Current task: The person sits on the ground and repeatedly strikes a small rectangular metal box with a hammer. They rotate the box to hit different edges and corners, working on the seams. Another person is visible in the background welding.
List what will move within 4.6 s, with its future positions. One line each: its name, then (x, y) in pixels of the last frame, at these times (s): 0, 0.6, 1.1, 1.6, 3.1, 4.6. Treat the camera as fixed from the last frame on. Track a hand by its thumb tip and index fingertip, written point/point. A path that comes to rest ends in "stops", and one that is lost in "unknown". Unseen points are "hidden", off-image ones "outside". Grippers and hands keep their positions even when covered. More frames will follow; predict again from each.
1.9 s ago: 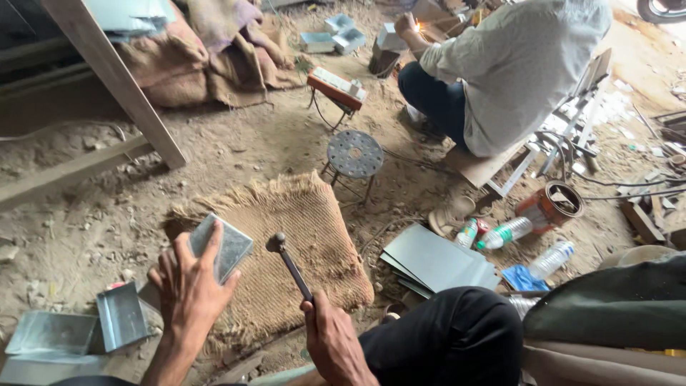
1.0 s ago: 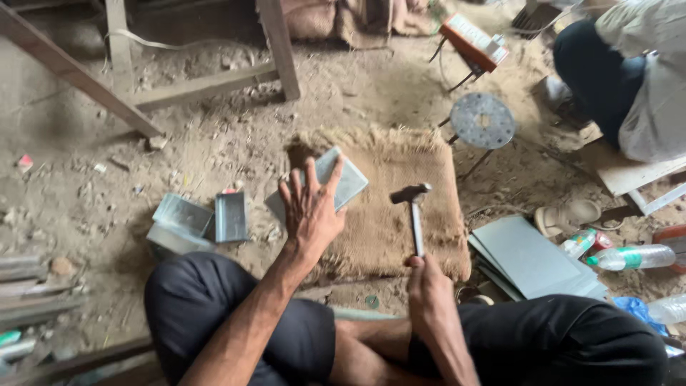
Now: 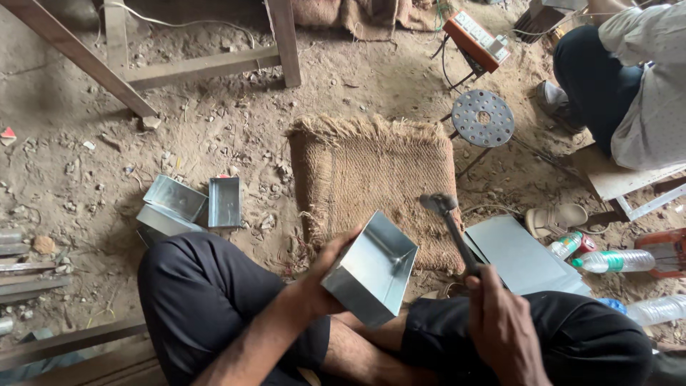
small rectangular sheet-metal box: (371, 268) (364, 257) (365, 228) (360, 222) (365, 228) (354, 191)
ball-peen hammer: (457, 236) (450, 220) (488, 237) (531, 214) (466, 224) (441, 226)
left hand: (357, 227)/(393, 247) (339, 223)/(374, 236) (375, 218)/(361, 186) (368, 216)/(359, 185) (380, 231)/(377, 181) (373, 224)/(355, 145)
right hand: (471, 282)/(473, 283) (467, 263)/(475, 256) (495, 287)/(494, 288) (505, 271)/(493, 278) (471, 259)/(457, 278) (445, 268)/(441, 278)

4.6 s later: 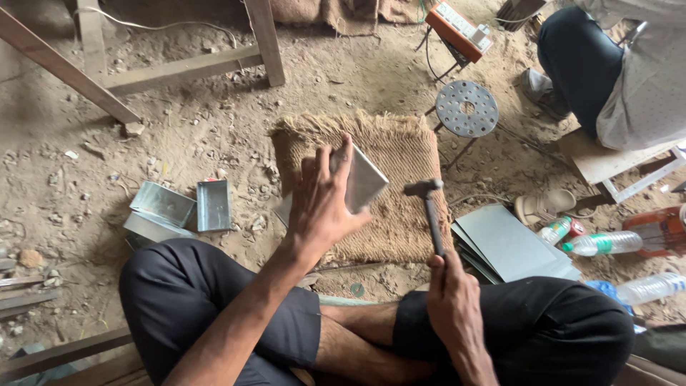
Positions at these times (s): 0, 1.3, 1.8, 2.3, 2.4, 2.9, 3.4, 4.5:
small rectangular sheet-metal box: (343, 186) (349, 202) (347, 208) (347, 207) (346, 207) (346, 204) (344, 205) (365, 208)
ball-peen hammer: (432, 218) (442, 236) (518, 185) (454, 188) (418, 199) (427, 214) (416, 228) (480, 230)
left hand: (363, 218)/(342, 139) (365, 201)/(364, 186) (354, 198)/(353, 183) (357, 197)/(353, 184) (357, 198)/(353, 185) (357, 197)/(353, 184) (354, 197)/(352, 180) (370, 248)/(357, 177)
right hand: (436, 259)/(434, 269) (450, 276)/(441, 280) (484, 250)/(472, 254) (435, 239)/(432, 240) (418, 241)/(416, 248) (419, 269)/(435, 254) (414, 272)/(417, 270) (468, 267)/(452, 277)

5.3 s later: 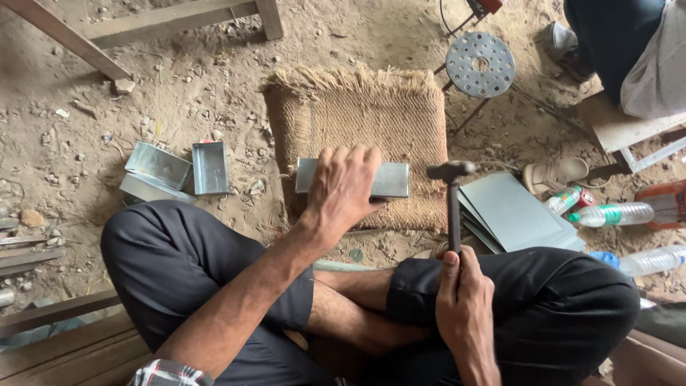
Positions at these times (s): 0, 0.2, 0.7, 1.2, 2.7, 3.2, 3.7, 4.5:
small rectangular sheet-metal box: (353, 179) (351, 179) (350, 183) (346, 187) (369, 139) (369, 136) (368, 131) (381, 121)
ball-peen hammer: (452, 204) (476, 220) (607, 223) (457, 235) (475, 157) (470, 155) (489, 156) (543, 145)
left hand: (381, 206)/(366, 155) (382, 206)/(365, 161) (379, 205)/(363, 163) (388, 213)/(368, 165) (387, 176)/(337, 122) (384, 173)/(336, 118) (383, 168)/(338, 121) (394, 168)/(343, 107)
right hand: (451, 253)/(442, 258) (473, 273)/(467, 274) (499, 283)/(510, 271) (458, 281)/(449, 296) (485, 219)/(487, 219) (481, 228)/(481, 226) (486, 227)/(489, 234) (488, 205)/(494, 215)

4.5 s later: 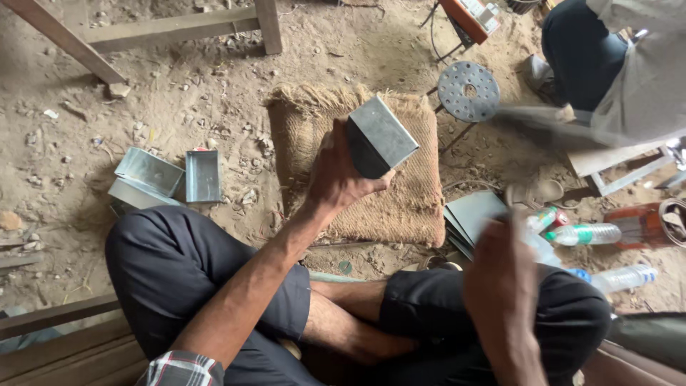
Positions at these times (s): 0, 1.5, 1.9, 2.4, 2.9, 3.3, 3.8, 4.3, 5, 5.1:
small rectangular sheet-metal box: (379, 138) (378, 130) (375, 136) (379, 165) (349, 186) (342, 189) (344, 188) (346, 195) (359, 157) (350, 148)
ball-peen hammer: (531, 166) (434, 160) (590, 168) (495, 211) (445, 209) (547, 196) (510, 179) (451, 225) (449, 229) (446, 230)
left hand: (390, 182)/(345, 123) (383, 172)/(341, 125) (373, 157)/(368, 149) (384, 195)/(358, 140) (362, 187)/(352, 168) (348, 189)/(344, 162) (346, 188)/(345, 165) (371, 187)/(350, 160) (380, 192)/(331, 135) (379, 178)/(327, 132)
right hand: (482, 218)/(486, 227) (439, 206)/(448, 212) (522, 232)/(509, 246) (483, 262)/(477, 266) (446, 256)/(444, 260) (479, 239)/(474, 244) (468, 229)/(464, 237) (452, 263)/(447, 282) (447, 268)/(436, 279) (443, 269)/(434, 278)

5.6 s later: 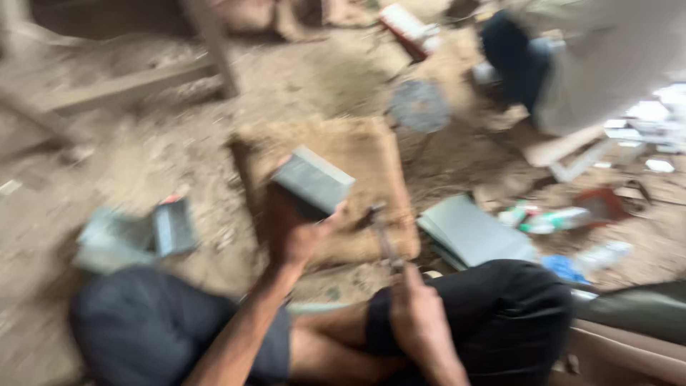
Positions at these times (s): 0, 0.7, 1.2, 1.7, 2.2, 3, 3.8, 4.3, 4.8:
small rectangular sheet-metal box: (312, 184) (297, 187) (315, 182) (314, 184) (320, 185) (319, 178) (320, 175) (321, 178) (318, 172)
ball-peen hammer: (385, 241) (374, 236) (379, 231) (391, 214) (391, 209) (445, 197) (412, 210) (538, 167) (446, 174)
left hand: (343, 205)/(306, 168) (308, 206)/(295, 188) (343, 205)/(295, 178) (318, 194)/(302, 174) (342, 217)/(290, 167) (340, 204)/(286, 165) (343, 205)/(288, 167) (340, 212)/(284, 167) (272, 181)/(306, 175)
right hand: (391, 278)/(398, 268) (390, 287)/(384, 242) (394, 271)/(391, 267) (405, 263)/(403, 223) (406, 259)/(402, 219) (445, 270)/(457, 223) (411, 263)/(411, 247) (450, 240)/(473, 193) (433, 232)/(454, 186)

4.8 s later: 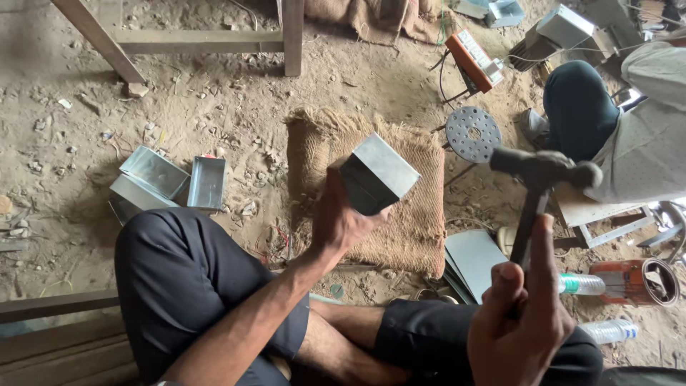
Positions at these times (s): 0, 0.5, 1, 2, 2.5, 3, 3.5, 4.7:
small rectangular sheet-metal box: (378, 175) (380, 178) (378, 177) (348, 186) (359, 186) (386, 196) stops
ball-peen hammer: (532, 209) (466, 222) (425, 224) (477, 248) (512, 222) (397, 240) (388, 237) (396, 226)
left hand: (334, 171)/(364, 174) (352, 181)/(361, 170) (389, 211)/(350, 160) (343, 221)/(339, 144) (335, 216)/(348, 139) (364, 216)/(420, 174) (359, 210)/(419, 173) (358, 208)/(418, 176)
right hand: (503, 263)/(535, 223) (457, 267)/(468, 222) (441, 274)/(442, 229) (469, 271)/(482, 248) (500, 252)/(515, 228) (424, 265)/(401, 229) (405, 264)/(390, 226) (406, 254)/(402, 218)

